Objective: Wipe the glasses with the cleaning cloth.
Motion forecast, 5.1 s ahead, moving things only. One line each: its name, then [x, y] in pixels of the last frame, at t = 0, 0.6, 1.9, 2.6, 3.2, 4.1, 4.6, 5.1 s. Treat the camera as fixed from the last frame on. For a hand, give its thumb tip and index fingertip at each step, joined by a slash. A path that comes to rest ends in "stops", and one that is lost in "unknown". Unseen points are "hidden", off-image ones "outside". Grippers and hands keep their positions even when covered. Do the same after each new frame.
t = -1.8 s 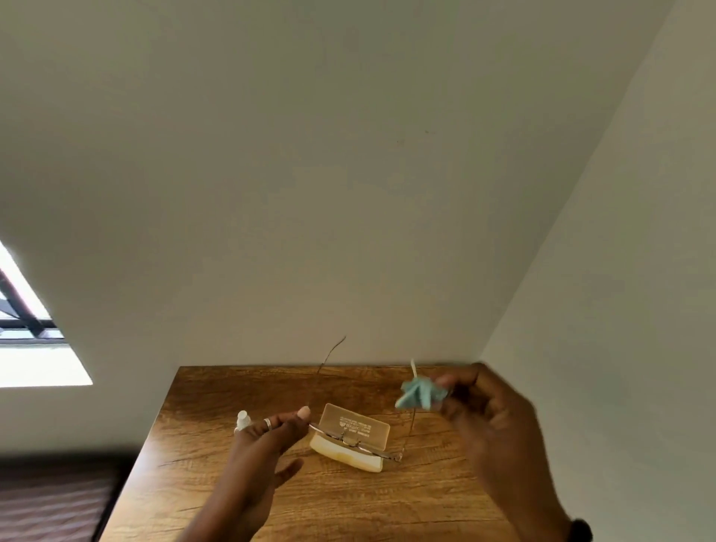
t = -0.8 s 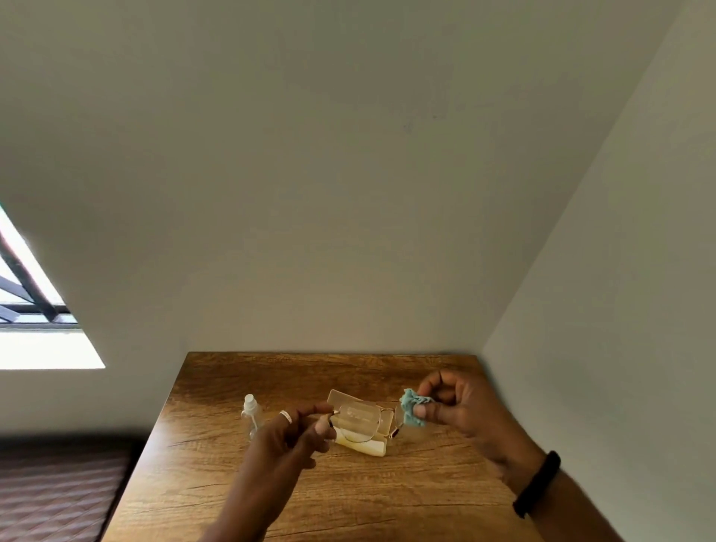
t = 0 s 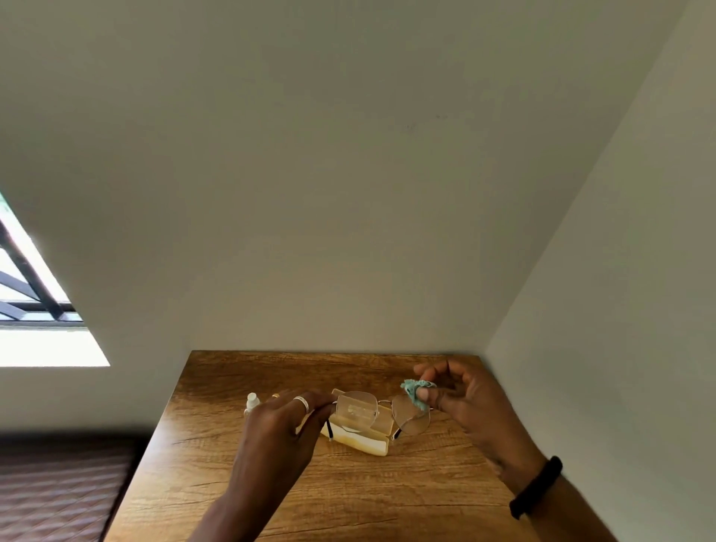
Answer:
thin metal-framed glasses: [385, 406] hidden [363, 401] [363, 398] [364, 396] [353, 408] [320, 406] [278, 401]
light blue cleaning cloth: [417, 392] [353, 408] [410, 386] [406, 403] [408, 396] [379, 433] [316, 468] [259, 495]
left hand: [330, 415]/[337, 399] [333, 414]/[340, 398] [311, 409]/[314, 391] [308, 407]/[310, 387] [311, 405]/[312, 386] [303, 413]/[304, 396] [265, 415]/[263, 399] [214, 414]/[211, 403]
right hand: [416, 394]/[421, 383] [363, 442]/[344, 423] [426, 391]/[413, 377] [421, 419]/[402, 403] [425, 408]/[404, 395] [396, 446]/[375, 439] [329, 468]/[310, 461] [260, 494]/[255, 491]

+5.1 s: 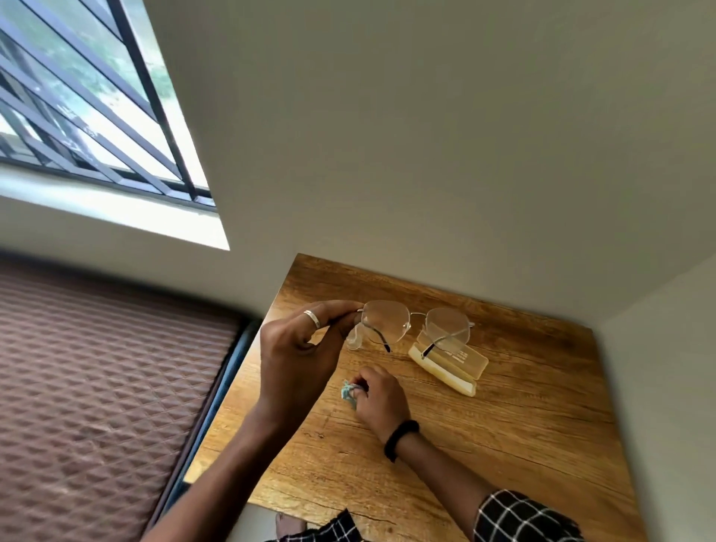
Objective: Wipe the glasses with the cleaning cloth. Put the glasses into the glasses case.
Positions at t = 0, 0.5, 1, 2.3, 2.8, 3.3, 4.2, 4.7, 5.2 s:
thin metal-framed glasses: [417, 322] [393, 323] [434, 323] [578, 344] [595, 343] [556, 344] [454, 360] [448, 370] [447, 371]
light blue cleaning cloth: [350, 392] [334, 395] [345, 388] stops
left hand: [355, 317]/[352, 307] [334, 319]/[332, 306] [372, 313]/[370, 299] [508, 334]/[492, 317] [493, 337]/[500, 321] [462, 331]/[477, 317] [429, 342]/[428, 338] [424, 357]/[416, 352] [422, 361]/[415, 361]
right hand: [354, 392]/[352, 389] [341, 396]/[335, 393] [401, 404]/[398, 395] [600, 371]/[600, 356] [642, 364]/[615, 344] [596, 354]/[585, 345] [472, 384]/[471, 381] [467, 383]/[467, 380] [478, 377]/[467, 367]

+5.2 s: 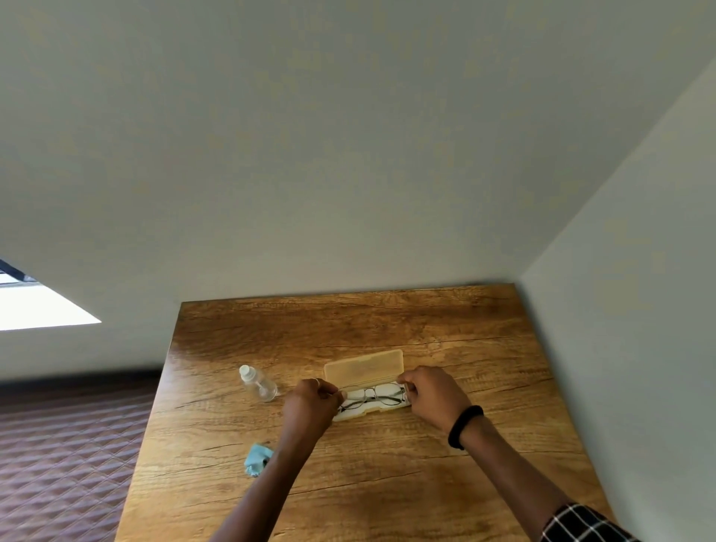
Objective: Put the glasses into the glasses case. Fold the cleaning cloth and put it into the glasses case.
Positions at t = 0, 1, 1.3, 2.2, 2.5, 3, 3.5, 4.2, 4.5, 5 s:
light blue cleaning cloth: [258, 459] [258, 459] [258, 459] [275, 462] [298, 450] [326, 470] [326, 475] [349, 480] [348, 447] [319, 512]
left hand: [344, 392]/[337, 394] [351, 422]/[335, 388] [335, 436]/[325, 412] [271, 464]/[267, 460] [282, 449]/[288, 445] [317, 453]/[321, 453] [328, 469]/[340, 468] [328, 471]/[339, 468] [287, 483]/[296, 434] [306, 489]/[323, 435]
right hand: [409, 385]/[397, 375] [411, 401]/[404, 374] [418, 388]/[418, 363] [290, 458]/[290, 453] [326, 443]/[324, 448] [355, 464]/[354, 460] [333, 472]/[335, 460] [375, 450]/[366, 454] [424, 435]/[405, 424] [384, 479]/[382, 474]

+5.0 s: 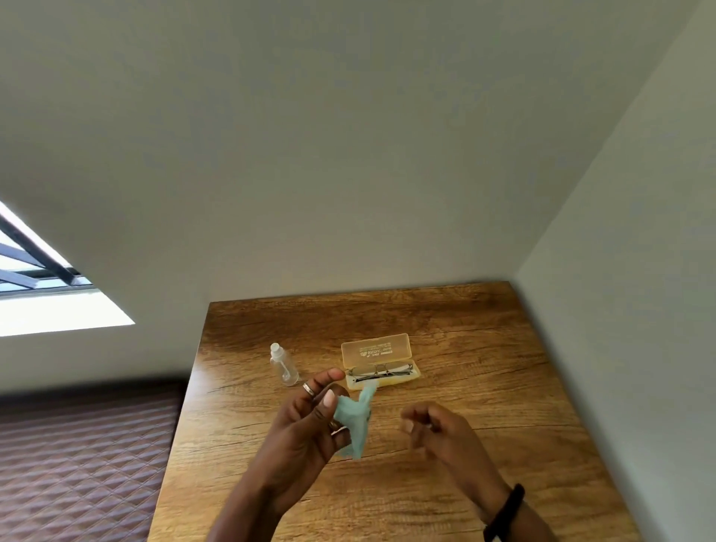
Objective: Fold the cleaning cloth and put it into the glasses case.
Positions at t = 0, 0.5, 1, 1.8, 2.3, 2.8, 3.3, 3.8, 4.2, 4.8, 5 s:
light blue cleaning cloth: [355, 419] [369, 453] [387, 419] [384, 395] [391, 470] [393, 467] [393, 457] stops
left hand: [344, 402]/[352, 376] [352, 416]/[360, 391] [344, 409]/[343, 394] [344, 394]/[349, 377] [352, 513]/[363, 495] [354, 456]/[358, 447] [357, 438]/[359, 430] [357, 433]/[355, 428] [355, 439]/[353, 436] [358, 436]/[352, 435] [359, 431]/[353, 433]
right hand: [401, 426]/[400, 424] [386, 421]/[368, 419] [405, 408]/[400, 402] [427, 376]/[421, 376] [437, 510]/[432, 509] [431, 464]/[427, 457] [430, 437]/[426, 430] [428, 432]/[429, 423] [359, 479]/[359, 471] [361, 488]/[360, 486] [356, 492]/[359, 493]

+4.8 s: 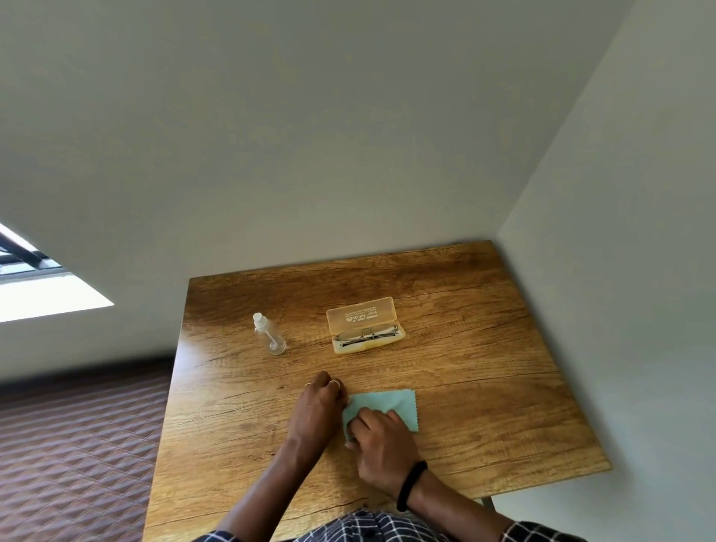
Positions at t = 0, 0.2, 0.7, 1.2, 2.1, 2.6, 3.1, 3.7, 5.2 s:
light blue cleaning cloth: [383, 409] [382, 409] [379, 407] [391, 411] [392, 408] [392, 405] [392, 399] [405, 408] [401, 412]
left hand: [347, 397]/[341, 396] [348, 392]/[342, 394] [348, 386]/[347, 383] [394, 381]/[393, 378] [383, 389]/[370, 387] [378, 385]/[368, 391] [373, 384]/[368, 387] [406, 381]/[393, 380] [386, 397]/[391, 398]
right hand: [351, 443]/[350, 441] [347, 447]/[350, 447] [360, 433]/[362, 437] [402, 427]/[399, 436] [411, 438]/[410, 424] [394, 448]/[396, 425] [379, 424]/[386, 428] [416, 417]/[414, 420] [415, 409]/[415, 409]

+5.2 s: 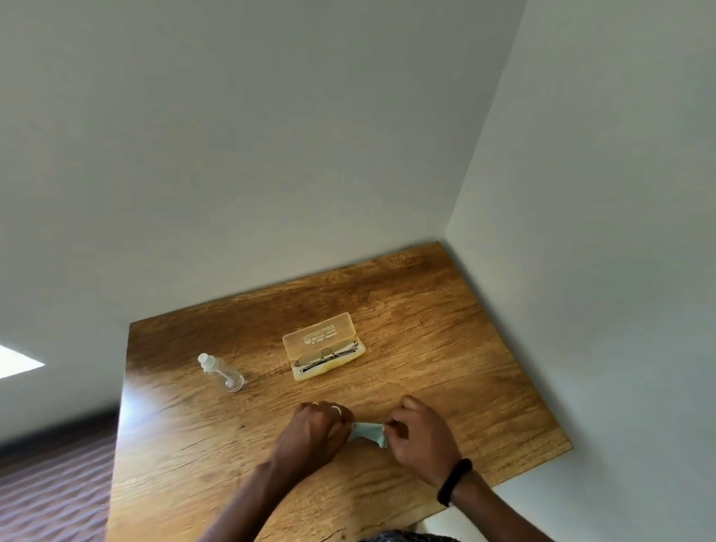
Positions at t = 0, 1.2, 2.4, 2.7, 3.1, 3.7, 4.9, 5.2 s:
light blue cleaning cloth: [368, 432] [331, 360] [329, 361] [329, 361] [325, 362] [323, 361] [330, 352] [330, 352]
left hand: [350, 420]/[357, 419] [319, 386]/[318, 367] [318, 381]/[265, 343] [315, 387]/[268, 341] [317, 383]/[278, 342] [313, 383]/[274, 338] [307, 375]/[285, 338] [304, 366]/[295, 352]
right hand: [382, 427]/[383, 426] [354, 356]/[350, 355] [354, 364]/[347, 356] [351, 358]/[344, 344] [341, 366]/[335, 356] [333, 361]/[330, 349] [354, 368]/[349, 323] [353, 358]/[352, 342]

